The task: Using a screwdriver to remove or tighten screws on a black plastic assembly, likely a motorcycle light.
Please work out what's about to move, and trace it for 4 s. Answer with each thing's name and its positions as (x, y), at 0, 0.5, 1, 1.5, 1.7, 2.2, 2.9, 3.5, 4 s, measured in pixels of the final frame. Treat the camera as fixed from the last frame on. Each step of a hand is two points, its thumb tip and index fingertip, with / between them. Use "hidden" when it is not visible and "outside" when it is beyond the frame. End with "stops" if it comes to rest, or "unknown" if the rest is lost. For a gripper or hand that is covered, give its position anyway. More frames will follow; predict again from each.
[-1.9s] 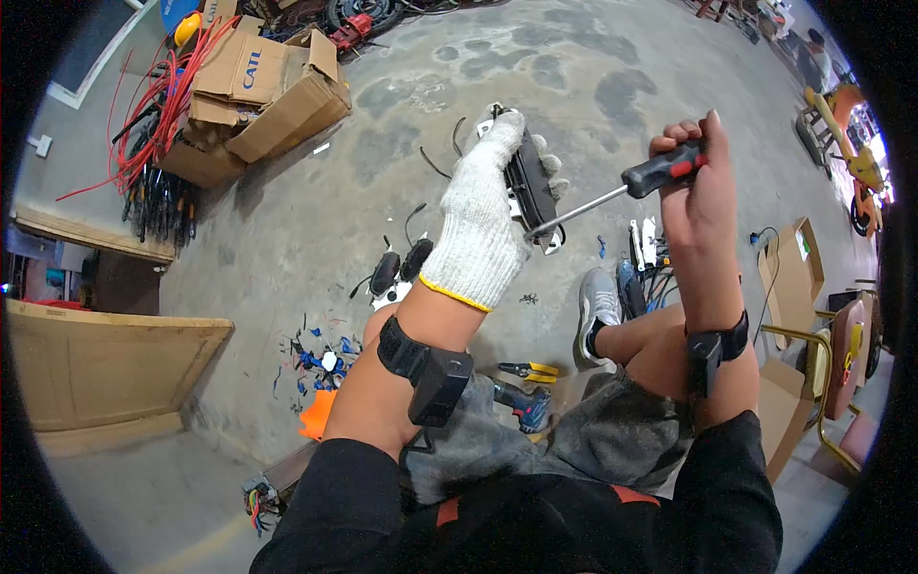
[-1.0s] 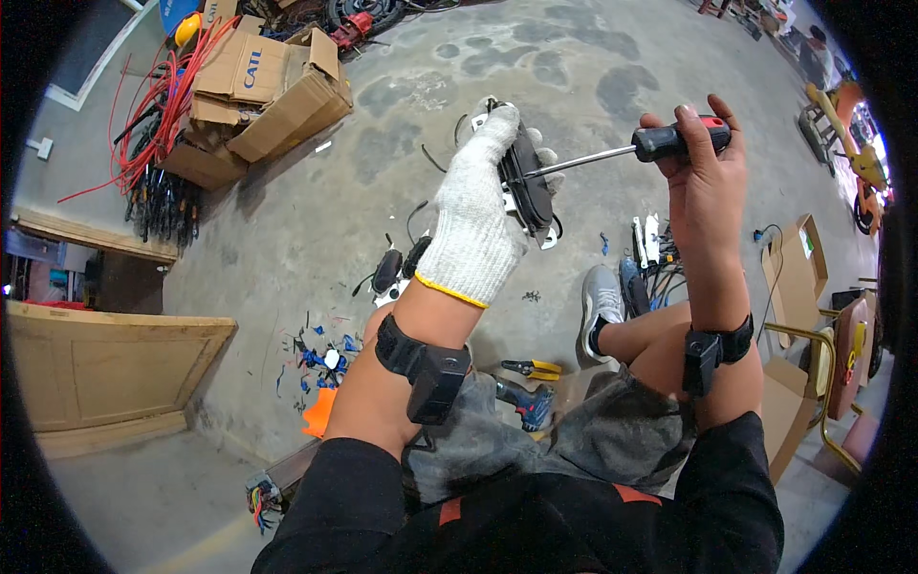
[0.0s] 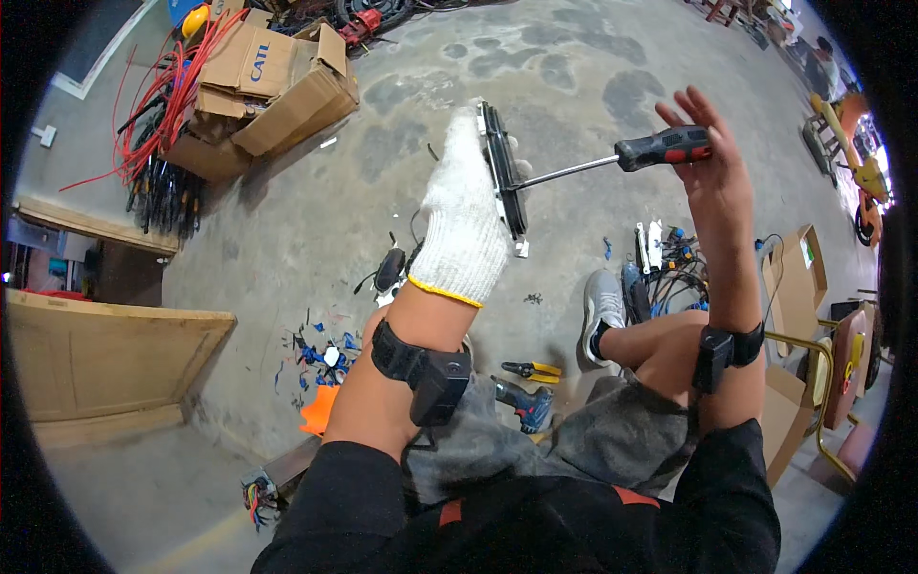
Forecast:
black and red screwdriver: (621, 156) (618, 163) (617, 167) (615, 164) (614, 172) (613, 170) (609, 175) (614, 175) (606, 178)
left hand: (459, 107)/(496, 129) (466, 119)/(498, 134) (463, 119)/(500, 143) (456, 123)/(490, 134) (462, 126)/(498, 141) (461, 122)/(498, 139) (462, 122)/(498, 145) (468, 123)/(501, 142) (461, 121)/(499, 144)
right hand: (720, 118)/(688, 90) (698, 124)/(678, 96) (691, 141)/(688, 96) (703, 135)/(696, 86) (687, 123)/(667, 140) (690, 135)/(674, 113) (670, 136)/(652, 150) (669, 145)/(652, 140) (672, 136)/(653, 155)

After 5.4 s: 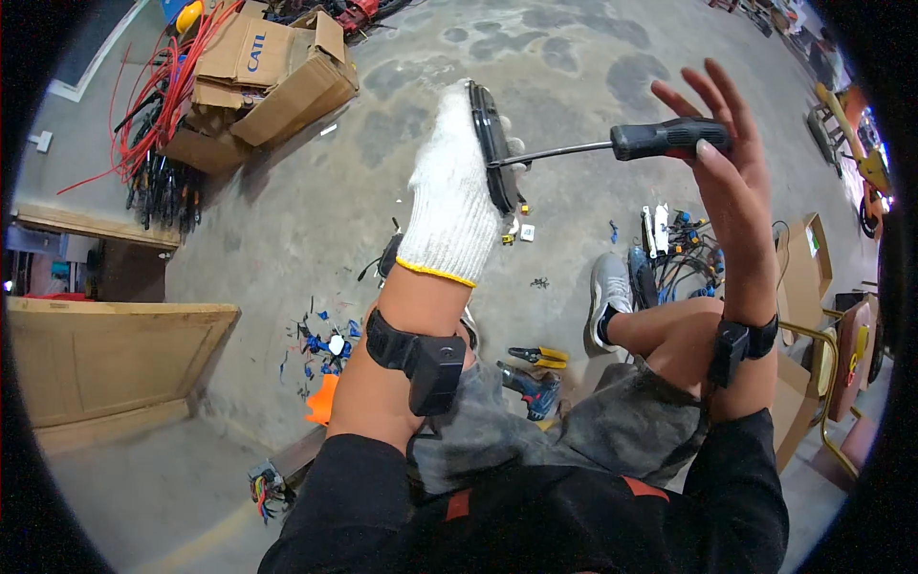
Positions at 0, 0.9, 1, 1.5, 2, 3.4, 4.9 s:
black plastic light assembly: (493, 148) (490, 152) (487, 155) (494, 154) (502, 160) (491, 158) (509, 158)
left hand: (445, 91)/(488, 103) (454, 99)/(492, 115) (450, 98)/(489, 117) (454, 98)/(493, 113) (466, 106)/(503, 121) (451, 102)/(492, 112) (471, 100)/(507, 111)
right hand: (710, 125)/(698, 63) (693, 137)/(692, 115) (673, 128)/(669, 130) (705, 139)/(696, 91) (709, 145)/(710, 74) (713, 133)/(700, 64) (708, 108)/(693, 99)

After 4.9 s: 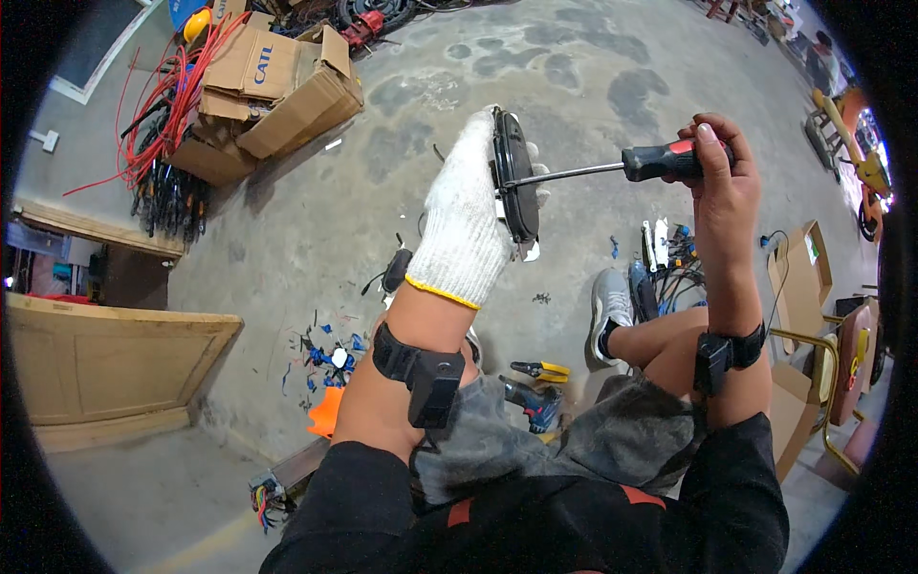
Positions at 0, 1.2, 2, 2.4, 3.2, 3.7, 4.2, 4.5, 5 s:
black plastic light assembly: (515, 177) (495, 172) (510, 161) (513, 164) (514, 158) (509, 140) (504, 121) (529, 129) (525, 151)
black and red screwdriver: (627, 164) (613, 169) (623, 169) (700, 155) hidden hidden (601, 186) (614, 229) hidden
small screw: hidden hidden hidden hidden hidden hidden hidden (569, 152) (527, 187)
left hand: (478, 121)/(513, 131) (466, 112)/(493, 133) (472, 109)/(497, 130) (454, 118)/(496, 134) (435, 117)/(487, 142) (437, 108)/(504, 144) (443, 86)/(495, 74) (491, 81)/(522, 86) (496, 106)/(518, 118)
right hand: (705, 126)/(691, 117) (670, 147)/(667, 137) (689, 134)/(676, 142) (723, 144)/(712, 143) (545, 298)/(551, 293) (532, 302)/(536, 301) (582, 124)/(587, 126) (583, 165)/(580, 150) (553, 203)/(544, 185)

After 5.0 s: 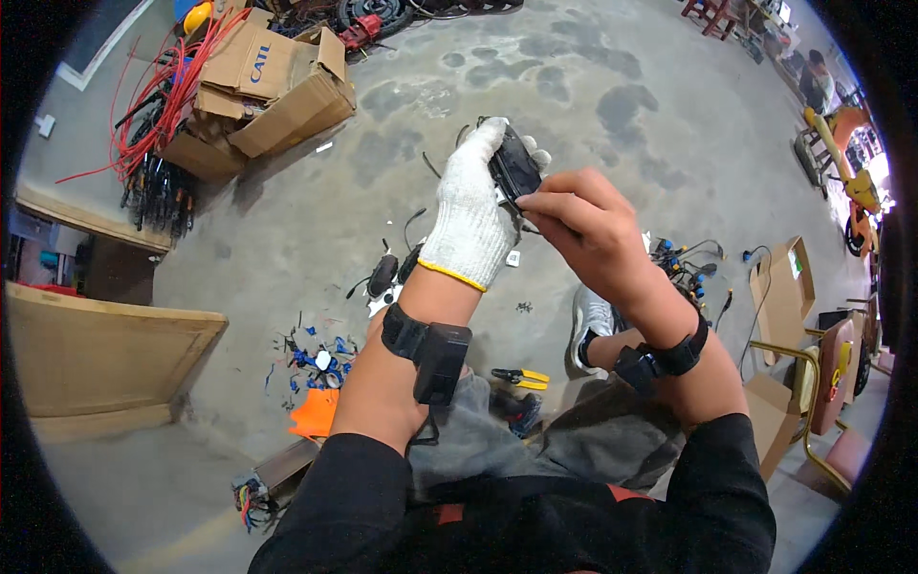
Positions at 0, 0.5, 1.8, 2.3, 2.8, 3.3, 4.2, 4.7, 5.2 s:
black and red screwdriver: hidden hidden hidden hidden hidden hidden (614, 166) (638, 155) (636, 156)
left hand: (488, 122)/(509, 134) (490, 123)/(508, 132) (476, 124)/(516, 133) (515, 129)/(532, 138) (517, 133)/(530, 142) (512, 134)/(523, 140) (509, 142)/(521, 143) (522, 146)/(530, 146) (521, 146)/(531, 145)
right hand: (538, 219)/(530, 202) (543, 219)/(532, 201) (546, 207)/(534, 189) (549, 201)/(547, 176) (545, 204)/(540, 181) (544, 202)/(538, 177) (658, 133)/(690, 95) (679, 117)/(710, 101) (677, 117)/(709, 99)

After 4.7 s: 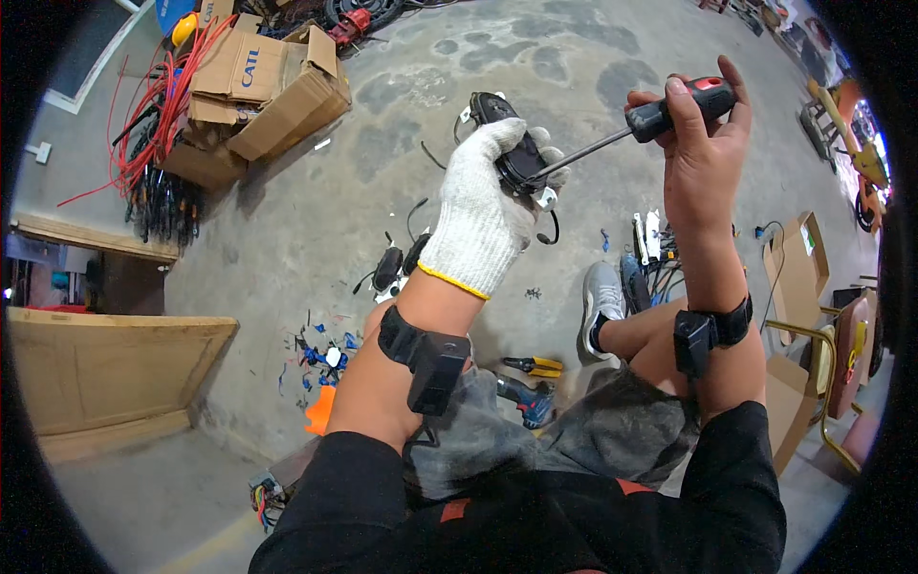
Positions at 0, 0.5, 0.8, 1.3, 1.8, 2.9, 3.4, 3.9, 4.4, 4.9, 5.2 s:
black plastic light assembly: (515, 151) (517, 150) (513, 151) (509, 162) (504, 162) (515, 155) (517, 157) (509, 152) (495, 154) stops
black and red screwdriver: (634, 126) (632, 127) (634, 131) (624, 147) (619, 160) (628, 129) (634, 132) (619, 135) (611, 147) (606, 152) (604, 149)
left hand: (509, 126)/(519, 126) (508, 126)/(521, 125) (501, 127)/(516, 127) (506, 133)/(506, 137) (500, 136)/(501, 141) (510, 130)/(514, 131) (519, 132)/(521, 131) (490, 115)/(504, 126) (472, 116)/(487, 131) stops
right hand: (674, 82)/(708, 64) (672, 81)/(707, 62) (682, 89)/(717, 65) (680, 125)/(746, 70) (658, 142)/(757, 87) (664, 99)/(715, 53) (681, 97)/(723, 56) (720, 90)/(712, 49) (706, 85)/(682, 61) (713, 98)/(688, 43) (686, 90)/(665, 55)

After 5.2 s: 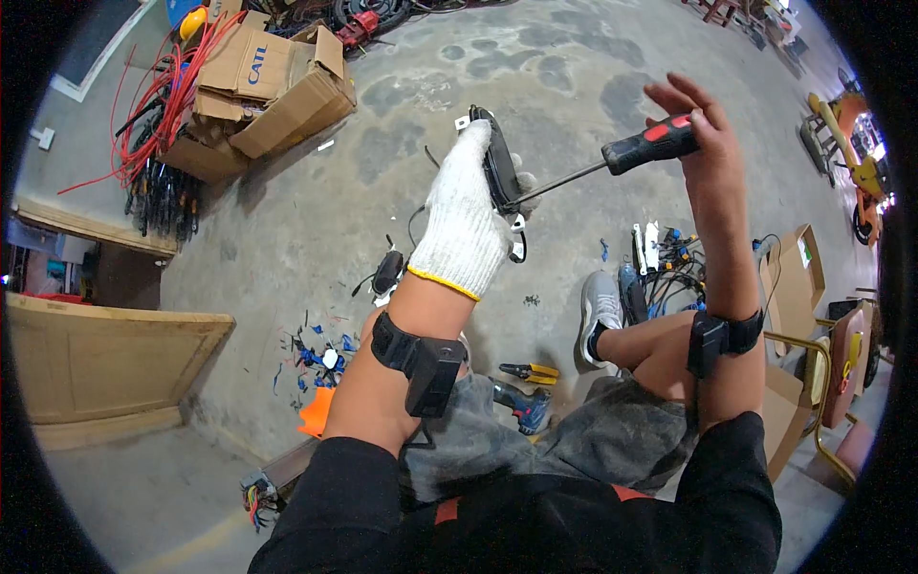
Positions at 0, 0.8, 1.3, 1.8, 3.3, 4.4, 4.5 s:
black and red screwdriver: (610, 161) (610, 175) (604, 169) (599, 168) (598, 167) (592, 171) (590, 174)
right hand: (691, 106)/(671, 71) (676, 119)/(665, 100) (679, 119)/(656, 94) (670, 126)/(650, 98) (691, 127)/(677, 67) (665, 144)/(654, 90) (657, 144)/(648, 111)

